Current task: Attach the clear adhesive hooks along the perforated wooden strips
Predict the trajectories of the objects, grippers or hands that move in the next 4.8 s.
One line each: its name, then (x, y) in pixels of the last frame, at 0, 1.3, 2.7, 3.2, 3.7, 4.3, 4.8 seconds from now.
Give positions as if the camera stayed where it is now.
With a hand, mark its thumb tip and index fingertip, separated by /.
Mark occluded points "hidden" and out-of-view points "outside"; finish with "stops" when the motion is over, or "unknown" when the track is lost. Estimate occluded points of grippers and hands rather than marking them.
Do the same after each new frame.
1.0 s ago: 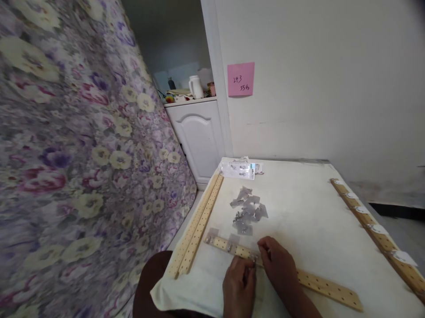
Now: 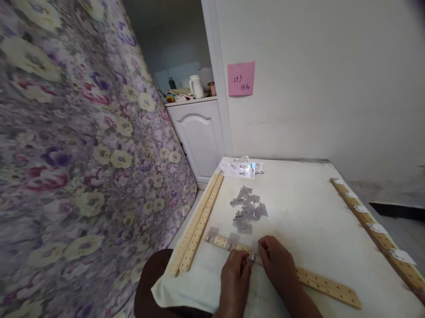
left hand: (250, 261)/(252, 258) (250, 260)/(252, 255) (249, 264)/(256, 259) (246, 269)/(251, 275) (245, 271)/(250, 275) (246, 273)/(251, 276) (234, 232)/(239, 231)
right hand: (264, 246)/(260, 247) (261, 249)/(259, 251) (262, 250)/(261, 254) (276, 261)/(274, 252) (284, 274)/(283, 267) (280, 272)/(279, 266) (283, 253)/(280, 249)

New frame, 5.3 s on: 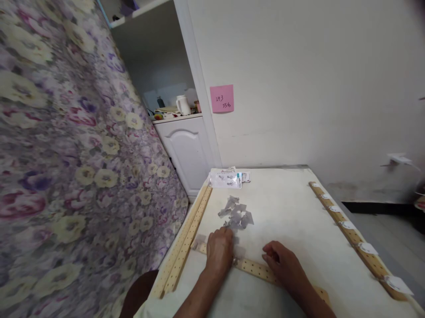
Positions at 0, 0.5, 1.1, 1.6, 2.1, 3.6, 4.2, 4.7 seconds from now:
clear adhesive hook: hidden (247, 243) (250, 254) (251, 259) (258, 272) (263, 270) stops
left hand: (228, 238)/(232, 241) (241, 254)/(245, 258) (247, 259)/(250, 252) (243, 260)/(245, 266) (249, 279)/(247, 282) (259, 281)/(261, 282) (257, 279)/(259, 279) (258, 278)/(259, 275)
right hand: (267, 255)/(266, 254) (259, 247)/(257, 248) (256, 258)/(257, 254) (260, 263)/(258, 257) (265, 259)/(261, 257) (268, 256)/(263, 255) stops

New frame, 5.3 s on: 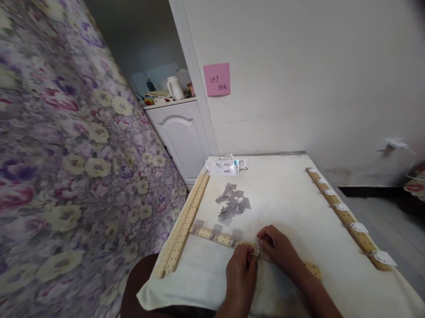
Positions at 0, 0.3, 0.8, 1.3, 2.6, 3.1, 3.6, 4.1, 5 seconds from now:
left hand: (253, 257)/(255, 254) (254, 256)/(255, 254) (254, 269)/(261, 270) (254, 272)/(261, 257) (254, 271)/(263, 258) (252, 271)/(259, 258) (222, 226)/(228, 223) (233, 215)/(237, 214) (245, 208)/(243, 211)
right hand: (264, 242)/(261, 241) (263, 246)/(260, 240) (263, 247)/(260, 240) (263, 247)/(260, 240) (261, 247)/(262, 245) (289, 232)/(287, 233) (299, 236)/(297, 238) (297, 233)/(295, 235) (300, 232)/(298, 234)

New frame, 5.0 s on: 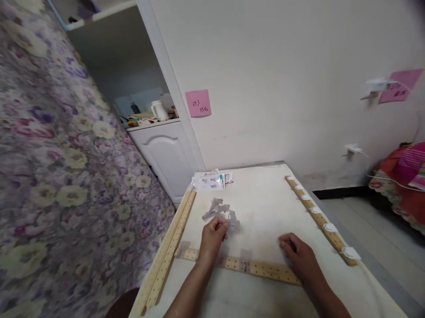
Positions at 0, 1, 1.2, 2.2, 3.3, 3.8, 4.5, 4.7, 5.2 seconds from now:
clear adhesive hook: (232, 226) (261, 251) (261, 253) (265, 265) (275, 269) stops
left hand: (228, 223)/(227, 227) (251, 268)/(259, 274) (251, 271)/(259, 267) (262, 271)/(261, 266) (273, 304)/(279, 305) (270, 297)/(275, 301) (267, 302)/(276, 288) (268, 302)/(275, 283) (268, 300)/(276, 279)
right hand: (281, 241)/(281, 244) (265, 243)/(264, 249) (264, 245)/(264, 251) (270, 247)/(268, 251) (275, 258)/(275, 262) (271, 256)/(269, 260) stops

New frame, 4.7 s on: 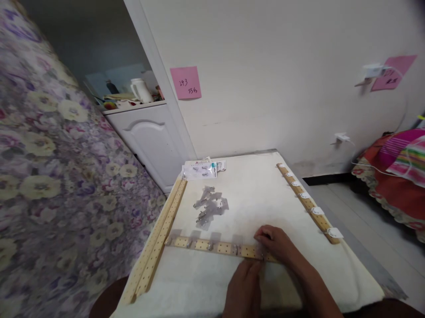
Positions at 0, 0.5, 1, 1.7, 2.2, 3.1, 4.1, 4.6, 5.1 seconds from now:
left hand: (257, 282)/(264, 265) (257, 281)/(264, 261) (260, 281)/(266, 261) (256, 281)/(265, 262) (256, 276)/(264, 260) (258, 267)/(264, 266) (253, 268)/(260, 262) (195, 220)/(199, 221) (196, 217)/(197, 220)
right hand: (259, 237)/(258, 241) (260, 238)/(257, 242) (261, 239)/(258, 243) (261, 234)/(258, 240) (270, 237)/(267, 235) (263, 251)/(259, 240) (268, 241)/(265, 238) stops

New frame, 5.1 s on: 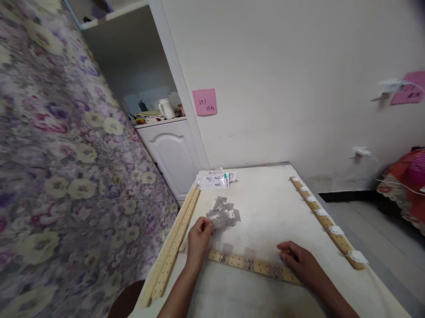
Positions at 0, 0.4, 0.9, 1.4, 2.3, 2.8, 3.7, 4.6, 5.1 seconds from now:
clear adhesive hook: (218, 224) (261, 242) (285, 270) (288, 267) (299, 262) (299, 269) stops
left hand: (212, 224)/(212, 227) (248, 251)/(252, 252) (273, 280)/(284, 285) (281, 274)/(292, 271) outside (291, 317)/(297, 287) (297, 313)/(297, 281) (295, 308)/(297, 281) (292, 304)/(297, 281)
right hand: (282, 254)/(279, 251) (291, 245)/(288, 248) (290, 264)/(288, 267) (290, 274)/(285, 266) (300, 252)/(299, 253) (300, 256)/(301, 258) (300, 257)/(300, 258) (298, 265)/(299, 258) (299, 268)/(298, 257)

